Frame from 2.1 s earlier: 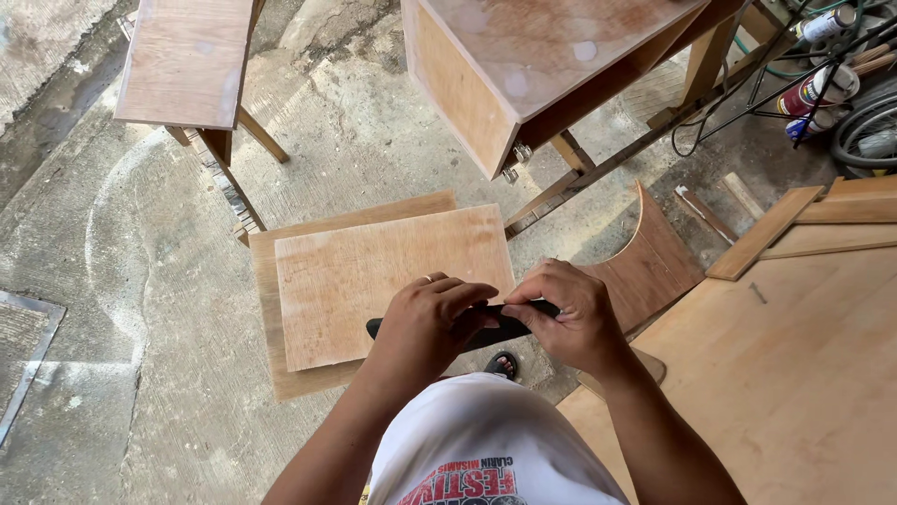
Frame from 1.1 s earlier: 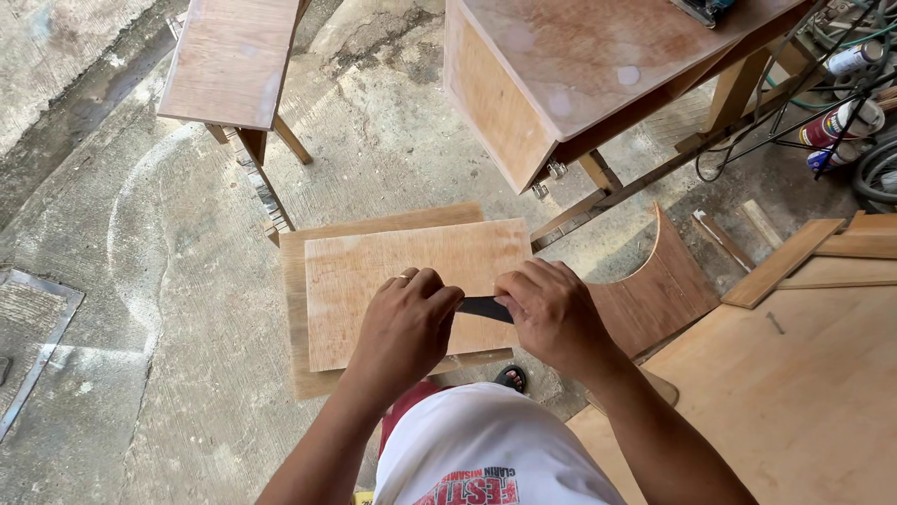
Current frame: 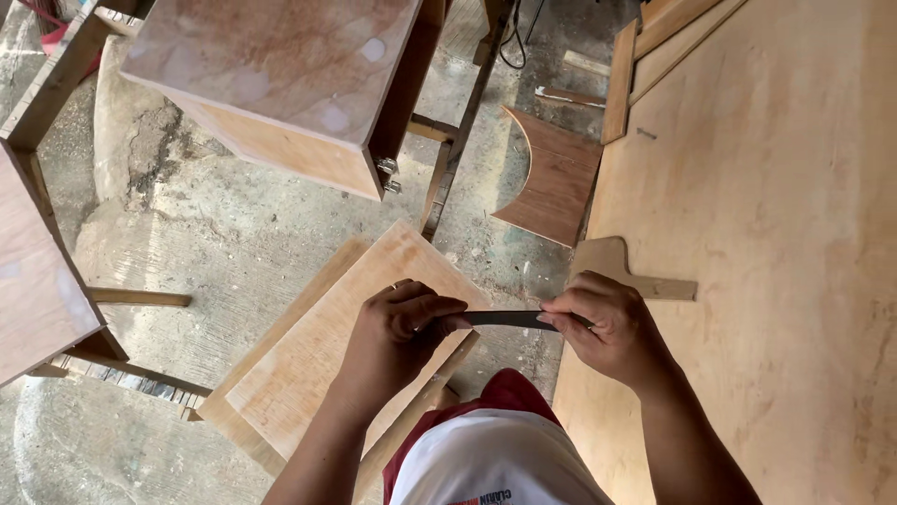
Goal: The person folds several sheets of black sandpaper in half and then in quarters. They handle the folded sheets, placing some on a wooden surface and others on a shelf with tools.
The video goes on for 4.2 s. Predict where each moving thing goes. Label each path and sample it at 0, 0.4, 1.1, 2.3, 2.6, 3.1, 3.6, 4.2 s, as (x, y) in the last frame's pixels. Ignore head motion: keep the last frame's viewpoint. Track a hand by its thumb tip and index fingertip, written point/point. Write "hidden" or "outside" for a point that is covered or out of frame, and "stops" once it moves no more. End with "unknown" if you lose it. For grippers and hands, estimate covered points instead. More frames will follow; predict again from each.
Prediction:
black sandpaper sheet: (502, 318) (585, 366) (729, 446) outside outside outside outside outside
left hand: (466, 317)/(465, 309) (545, 357)/(541, 347) (691, 413)/(694, 406) outside outside outside outside outside
right hand: (546, 309)/(543, 315) (637, 359)/(634, 355) (792, 478)/(809, 478) unknown

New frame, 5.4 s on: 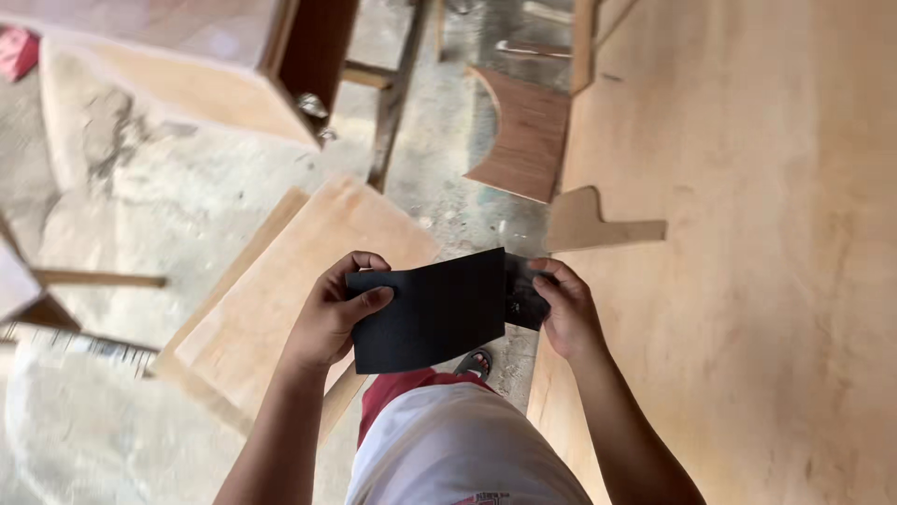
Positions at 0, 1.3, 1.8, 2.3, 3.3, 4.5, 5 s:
black sandpaper sheet: (428, 311) (339, 226) (340, 226) (343, 222) (333, 221) (353, 206) (355, 200)
square metal scraper blade: (526, 292) (432, 232) (425, 225) (423, 225) (417, 219) (424, 221) (420, 205)
left hand: (390, 295)/(383, 273) (407, 266)/(377, 236) (405, 265)/(372, 226) (378, 220)/(332, 219) (379, 202)/(324, 202) (370, 187)/(328, 172) unknown
right hand: (534, 281)/(533, 263) (429, 225)/(421, 208) (420, 219)/(414, 204) (421, 210)/(417, 203) (418, 200)/(418, 200) (426, 201)/(425, 201) (418, 197)/(417, 197)

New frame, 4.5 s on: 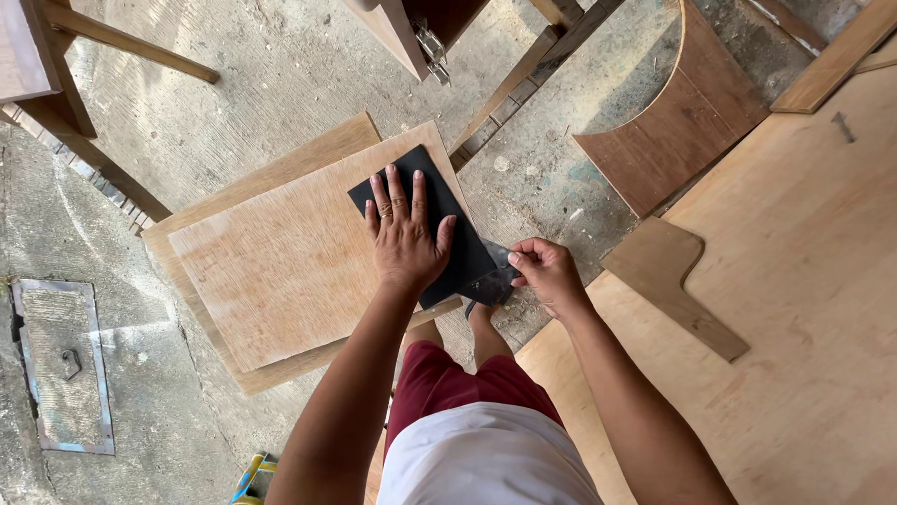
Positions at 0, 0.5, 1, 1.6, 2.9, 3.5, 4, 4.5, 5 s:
black sandpaper sheet: (423, 229) (430, 224) (436, 220) (435, 222) (433, 220) (432, 227) (322, 280) (225, 332) (221, 328)
black sandpaper piece with yellow back: hidden hidden hidden hidden hidden hidden (413, 238) (413, 238) (434, 244)
square metal scraper blade: (492, 278) (499, 256) (501, 220) (488, 224) (467, 172) (530, 222) (462, 269) (282, 234) (282, 234)
right hand: (510, 254)/(509, 250) (504, 243)/(504, 239) (520, 222)/(520, 220) (486, 220)/(484, 214) (477, 170)/(478, 168) (565, 219)/(567, 216) (498, 256)/(501, 246) (361, 220)/(355, 200) (476, 236)/(491, 197)

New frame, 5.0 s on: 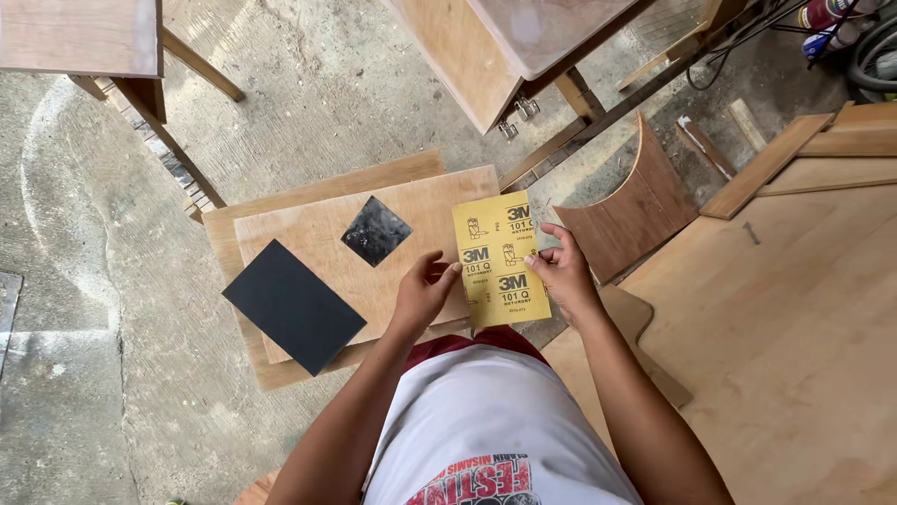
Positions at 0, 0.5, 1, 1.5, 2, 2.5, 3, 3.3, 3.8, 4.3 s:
black sandpaper piece with yellow back: (500, 260) (512, 267) (482, 262) (483, 275) (512, 276) (520, 273) (519, 270) (519, 269) (525, 242) (526, 242)
left hand: (459, 264)/(446, 256) (472, 272)/(458, 233) (456, 308)/(449, 259) (459, 259)/(463, 243) (478, 261)/(489, 245) (488, 259)/(499, 244) (486, 257)/(498, 244) (486, 254)/(489, 231) (472, 244)/(456, 222) (469, 240)/(457, 222)
right hand: (530, 259)/(543, 231) (542, 315)/(530, 274) (511, 243)/(513, 239) (505, 253)/(509, 210) (527, 232)/(528, 211) (538, 227)/(538, 211) (537, 226)/(536, 205) (541, 222)/(542, 209) (572, 193)/(577, 181) (570, 196)/(577, 182)

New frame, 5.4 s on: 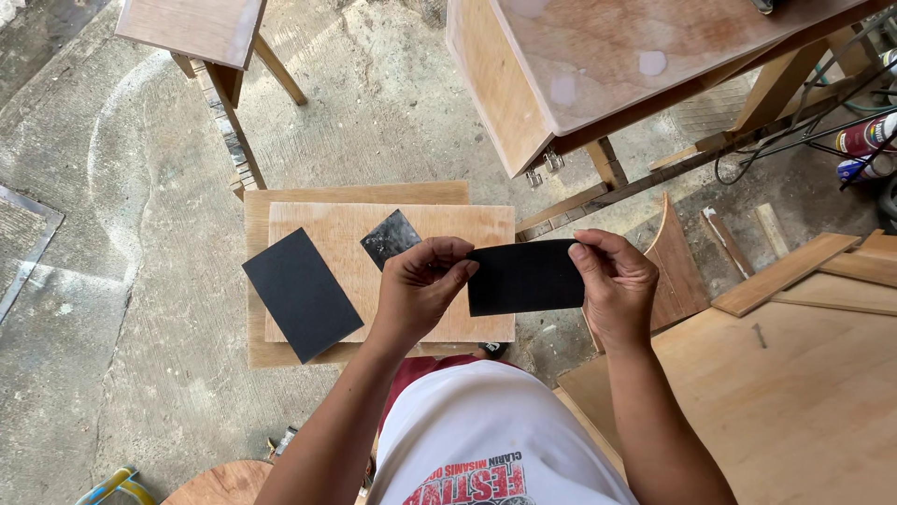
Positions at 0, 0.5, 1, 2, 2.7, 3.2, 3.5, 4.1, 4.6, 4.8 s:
black sandpaper piece with yellow back: (526, 276) (516, 296) (501, 265) (469, 262) (472, 272) (460, 269) (449, 267) (402, 264) (350, 254) (340, 244)
left hand: (474, 266)/(470, 248) (495, 271)/(499, 271) (464, 251)/(477, 256) (428, 250)/(440, 253) (431, 255)/(444, 261) (420, 255)/(433, 259) (407, 256)/(421, 258) (359, 264)/(375, 263) (308, 262)/(324, 256) (301, 256)/(317, 250)
right hand: (573, 246)/(580, 234) (533, 257)/(536, 244) (493, 269)/(504, 243) (491, 256)/(504, 252) (517, 247)/(531, 248) (501, 255)/(504, 258) (487, 254)/(493, 261) (445, 259)/(450, 270) (398, 261)/(404, 277) (390, 254)/(399, 276)

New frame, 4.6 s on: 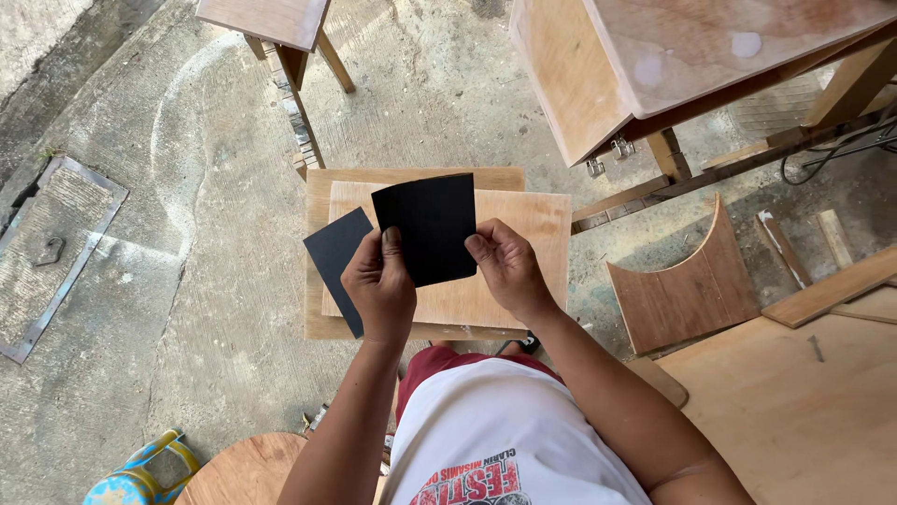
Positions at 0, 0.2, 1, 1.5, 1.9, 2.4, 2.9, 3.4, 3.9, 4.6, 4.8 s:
black sandpaper piece with yellow back: (426, 229) (415, 219) (414, 188) (406, 226) (512, 243) (521, 240) (528, 243) (534, 251) (560, 247) stops
square metal scraper blade: (457, 218) (457, 218) (457, 218) (471, 238) (565, 272) (577, 299) (579, 297) (566, 293) (569, 292) stops
left hand: (386, 234)/(401, 229) (377, 229)/(391, 224) (373, 195)/(386, 194) (376, 229)/(384, 232) (489, 237)/(493, 242) (497, 238)/(500, 241) (502, 241)/(505, 243) (513, 251)/(515, 253) (548, 250)/(536, 214) (583, 259)/(563, 220) (583, 259)/(563, 220)
right hand: (472, 238)/(477, 255) (464, 231)/(470, 253) (455, 216)/(467, 238) (468, 258)/(468, 230) (570, 272)/(588, 252) (594, 292)/(594, 282) (593, 287)/(593, 275) (583, 279)/(584, 275) stops

